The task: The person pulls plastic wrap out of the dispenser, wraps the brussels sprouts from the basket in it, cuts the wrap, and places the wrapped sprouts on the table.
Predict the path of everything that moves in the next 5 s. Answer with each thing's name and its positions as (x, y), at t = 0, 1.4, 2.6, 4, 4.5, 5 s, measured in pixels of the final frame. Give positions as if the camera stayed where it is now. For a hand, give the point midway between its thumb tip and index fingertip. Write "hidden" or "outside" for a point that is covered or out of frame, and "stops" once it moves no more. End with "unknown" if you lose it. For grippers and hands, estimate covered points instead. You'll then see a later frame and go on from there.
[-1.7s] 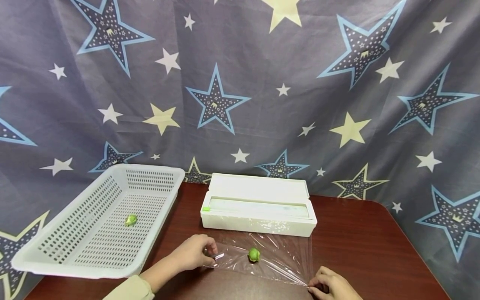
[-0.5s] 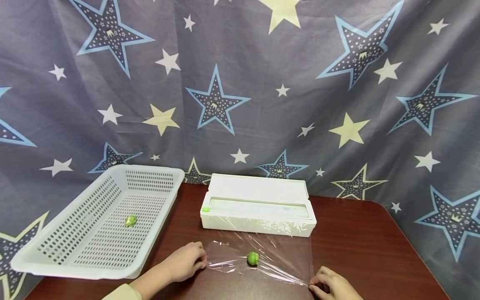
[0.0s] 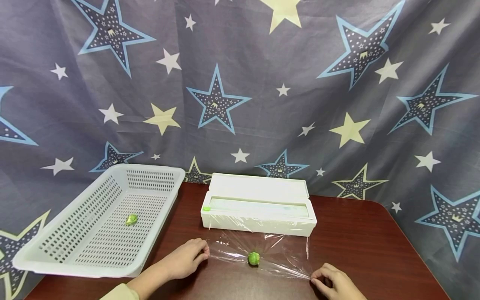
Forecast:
clear plastic wrap sheet: (259, 254) (263, 243) (263, 237) (264, 238) (262, 236) (256, 236)
green brussels sprout: (253, 258) (253, 249) (253, 243) stops
left hand: (203, 255) (207, 241) (207, 240) (215, 246) (208, 224) (207, 208)
right hand: (306, 279) (304, 251) (301, 247) (301, 248) (303, 246) (297, 234)

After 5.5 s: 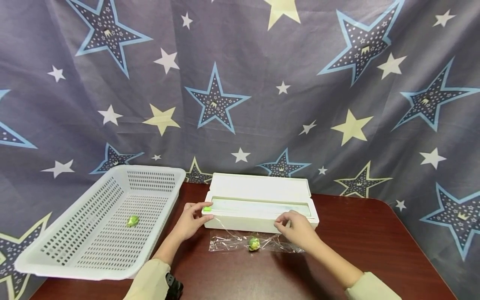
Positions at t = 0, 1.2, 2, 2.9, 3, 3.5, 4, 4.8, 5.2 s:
green slide cutter tab: (207, 209) (208, 209) (206, 209) (210, 209) (210, 209) (219, 210) (224, 210) (228, 210) (245, 212)
right hand: (270, 224) (208, 208) (206, 209) (209, 210) (209, 210) (216, 210) (223, 211) (227, 212) (244, 213)

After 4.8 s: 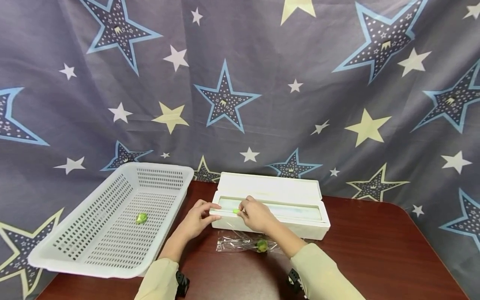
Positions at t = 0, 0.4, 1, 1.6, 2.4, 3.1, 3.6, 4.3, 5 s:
green slide cutter tab: (235, 211) (253, 213) (268, 215) (272, 216) (298, 218) (298, 217) (298, 217) (318, 219) (325, 220)
right hand: (235, 213) (252, 214) (267, 216) (270, 216) (297, 219) (297, 218) (297, 219) (316, 220) (322, 220)

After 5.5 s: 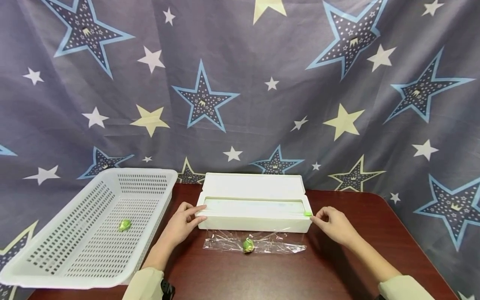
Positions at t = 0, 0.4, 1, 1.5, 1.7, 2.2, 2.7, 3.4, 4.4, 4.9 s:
left hand: (201, 211) (200, 214) (199, 219) (197, 226) (196, 232) (195, 255) (200, 258) (235, 239) (229, 246) (225, 244)
right hand: (308, 217) (302, 223) (300, 222) (302, 233) (303, 239) (304, 255) (304, 250) (258, 239) (261, 241) (269, 246)

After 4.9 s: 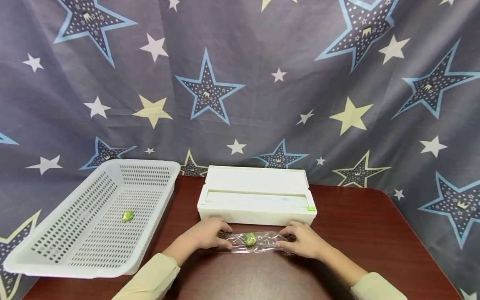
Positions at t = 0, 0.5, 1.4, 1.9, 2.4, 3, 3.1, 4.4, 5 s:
clear plastic wrap sheet: (254, 242) (256, 242) (258, 241) (259, 237) (262, 237) (268, 235) (269, 235) (258, 239) (258, 241)
left hand: (228, 237) (225, 240) (227, 243) (233, 230) (238, 235) (244, 239) (245, 238) (255, 236) (255, 236)
right hand: (272, 240) (278, 245) (283, 242) (279, 238) (281, 235) (289, 231) (290, 230) (265, 230) (257, 235)

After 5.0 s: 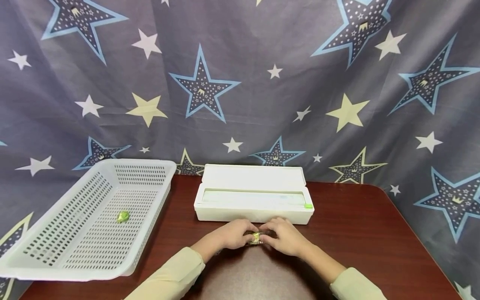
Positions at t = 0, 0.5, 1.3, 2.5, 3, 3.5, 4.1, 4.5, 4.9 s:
clear plastic wrap sheet: (256, 239) (256, 238) (267, 246) (267, 247) (268, 247) (268, 252) (271, 257) stops
left hand: (252, 234) (248, 237) (238, 240) (252, 227) (252, 223) (255, 225) (256, 230) (258, 232) (254, 231)

